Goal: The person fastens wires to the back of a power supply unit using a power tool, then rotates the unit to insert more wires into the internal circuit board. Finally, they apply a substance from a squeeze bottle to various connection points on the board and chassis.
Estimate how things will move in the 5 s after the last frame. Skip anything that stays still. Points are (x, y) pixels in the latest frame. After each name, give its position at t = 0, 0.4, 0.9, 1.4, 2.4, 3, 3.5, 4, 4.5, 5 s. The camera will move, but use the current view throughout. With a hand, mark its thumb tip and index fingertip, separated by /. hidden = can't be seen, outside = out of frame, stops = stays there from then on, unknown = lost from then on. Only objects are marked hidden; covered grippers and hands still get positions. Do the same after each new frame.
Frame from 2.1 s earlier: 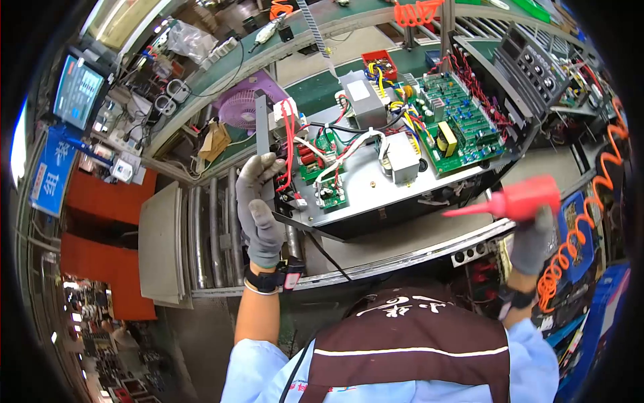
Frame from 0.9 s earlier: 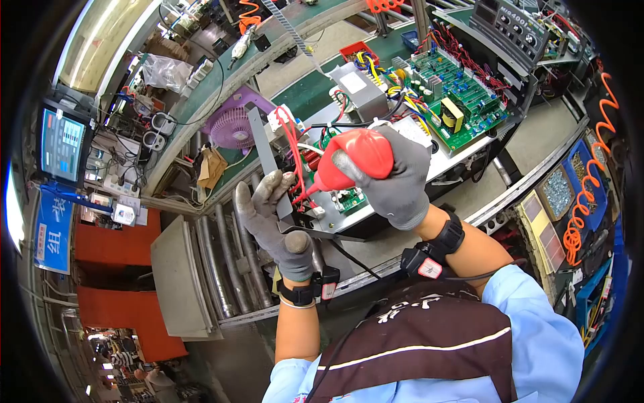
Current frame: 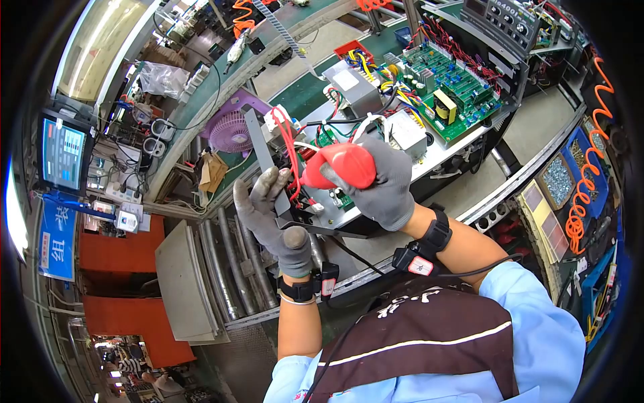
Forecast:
red squeeze bottle: (337, 167) (406, 152) (374, 253) (347, 257) (353, 257) (336, 218) (326, 193) (364, 157) (372, 236) (315, 238)
left hand: (300, 249)/(237, 179) (296, 236)/(282, 171) (284, 217)/(295, 173) (273, 227)/(287, 167) (269, 228)/(288, 166) (262, 239)/(264, 157) (266, 238)/(260, 158) (269, 242)/(254, 160) (276, 222)/(252, 166) (274, 230)/(253, 167)
right hand: (329, 176)/(339, 158) (416, 141)/(414, 132) (388, 260)/(394, 252) (374, 271)/(365, 265) (383, 277)/(377, 270) (359, 227)/(348, 220) (331, 198)/(331, 187) (361, 168)/(368, 138) (385, 242)/(392, 234) (335, 257)/(329, 252)

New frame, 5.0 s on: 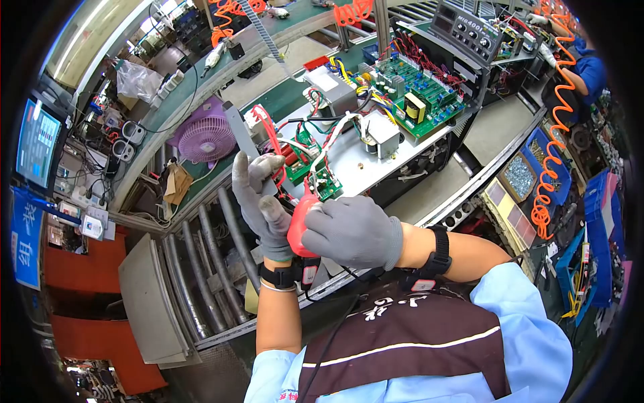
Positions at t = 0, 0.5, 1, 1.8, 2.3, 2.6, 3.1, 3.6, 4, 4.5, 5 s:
red squeeze bottle: (302, 223) (358, 144) (400, 150) (387, 158) (396, 160) (398, 164) (403, 167) (404, 170) (408, 168) (411, 160) (388, 117)
left hand: (268, 206)/(240, 153) (265, 200)/(241, 152) (269, 193)/(244, 151) (267, 193)/(243, 153) (266, 192)/(243, 154) (265, 193)/(246, 154) (268, 191)/(247, 153) (268, 187)/(250, 149) (273, 182)/(252, 146) stops
right hand: (322, 241)/(318, 235) (359, 153)/(362, 132) (405, 147)/(406, 139) (386, 163)/(395, 154) (395, 163)/(402, 155) (395, 167)/(402, 157) (403, 169)/(410, 160) (404, 175)/(412, 165) (408, 170)/(415, 162) (414, 160)/(421, 156) (390, 114)/(397, 104)

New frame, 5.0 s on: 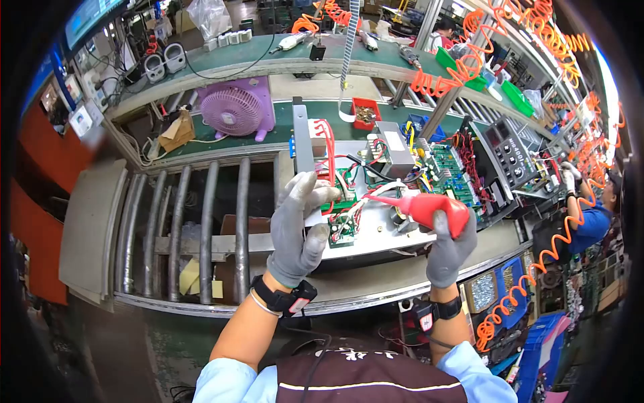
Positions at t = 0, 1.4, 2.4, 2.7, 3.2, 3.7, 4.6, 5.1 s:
red squeeze bottle: (433, 212) (408, 176) (400, 162) (391, 145) (387, 130) (499, 222) (447, 222) (446, 211)
left hand: (324, 224)/(312, 175) (330, 237)/(302, 170) (322, 231)/(303, 169) (323, 231)/(305, 169) (330, 234)/(303, 174) (324, 226)/(313, 174) (327, 220)/(327, 178) (328, 223)/(326, 180)
right hand: (437, 212)/(444, 204) (404, 178)/(414, 166) (398, 165)/(405, 152) (389, 148)/(392, 134) (389, 133)/(390, 123) (513, 222)/(500, 212) (445, 229)/(456, 226) (445, 228)/(452, 220)

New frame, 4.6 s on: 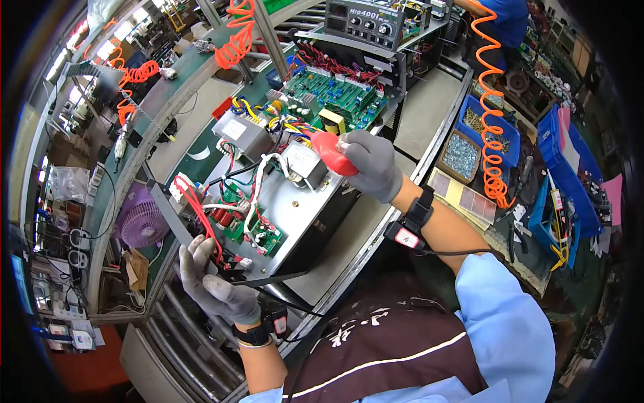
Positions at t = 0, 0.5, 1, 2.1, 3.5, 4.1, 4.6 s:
red squeeze bottle: (333, 152) (324, 143) (303, 138) (310, 137) (331, 150) (293, 121) (306, 117)
right hand: (342, 158)/(342, 148) (340, 157)/(336, 146) (323, 151)/(316, 145) (326, 144)/(310, 131) (351, 161)/(346, 154) (296, 121)/(290, 107) (303, 123)/(302, 105)

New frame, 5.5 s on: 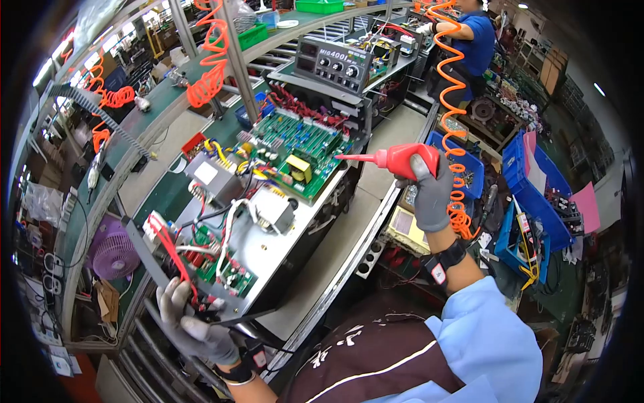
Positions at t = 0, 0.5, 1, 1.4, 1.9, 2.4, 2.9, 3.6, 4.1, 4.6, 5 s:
red squeeze bottle: (406, 161) (402, 146) (403, 144) (375, 158) (391, 152) (401, 148) (394, 139) (394, 144) (373, 144) stops
left hand: (184, 320)/(161, 291) (183, 318)/(159, 293) (180, 317)/(158, 294) (180, 317)/(157, 294) (175, 317)/(159, 296) (167, 314)/(157, 299) (169, 316)/(157, 298) (176, 318)/(161, 296) (178, 317)/(162, 296) (178, 315)/(165, 294) (183, 316)/(164, 293)
right hand: (415, 156)/(415, 155) (400, 145)/(413, 149) (404, 139)/(409, 144) (382, 167)/(390, 156) (395, 163)/(402, 150) (397, 153)/(413, 148) (399, 133)/(398, 138) (400, 138)/(398, 140) (378, 149)/(385, 143) (381, 149)/(383, 141) (380, 148)/(381, 139)

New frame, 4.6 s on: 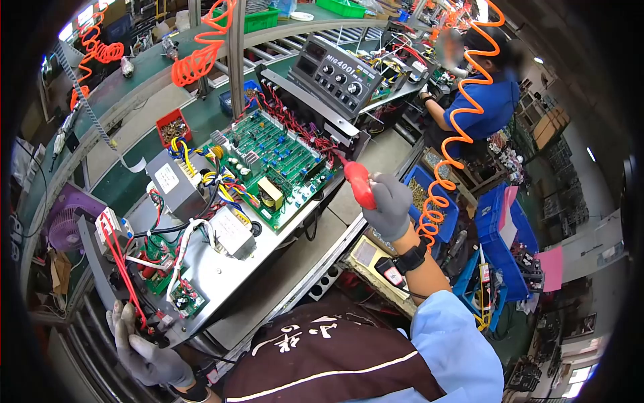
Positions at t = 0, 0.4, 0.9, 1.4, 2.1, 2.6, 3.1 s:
red squeeze bottle: (359, 183) (358, 182) (381, 180) (348, 164) (361, 171) (366, 164) (320, 143)
left hand: (129, 340)/(115, 316) (134, 340)/(114, 315) (133, 340)/(117, 316) (135, 342)/(118, 317) (136, 341)/(117, 316) (138, 331)/(121, 308) (145, 343)/(125, 321)
right hand: (366, 192)/(371, 186) (365, 190)/(369, 183) (381, 182)/(395, 180) (357, 173)/(361, 166) (366, 177)/(371, 171) (366, 172)/(375, 162) (329, 145)/(327, 136)

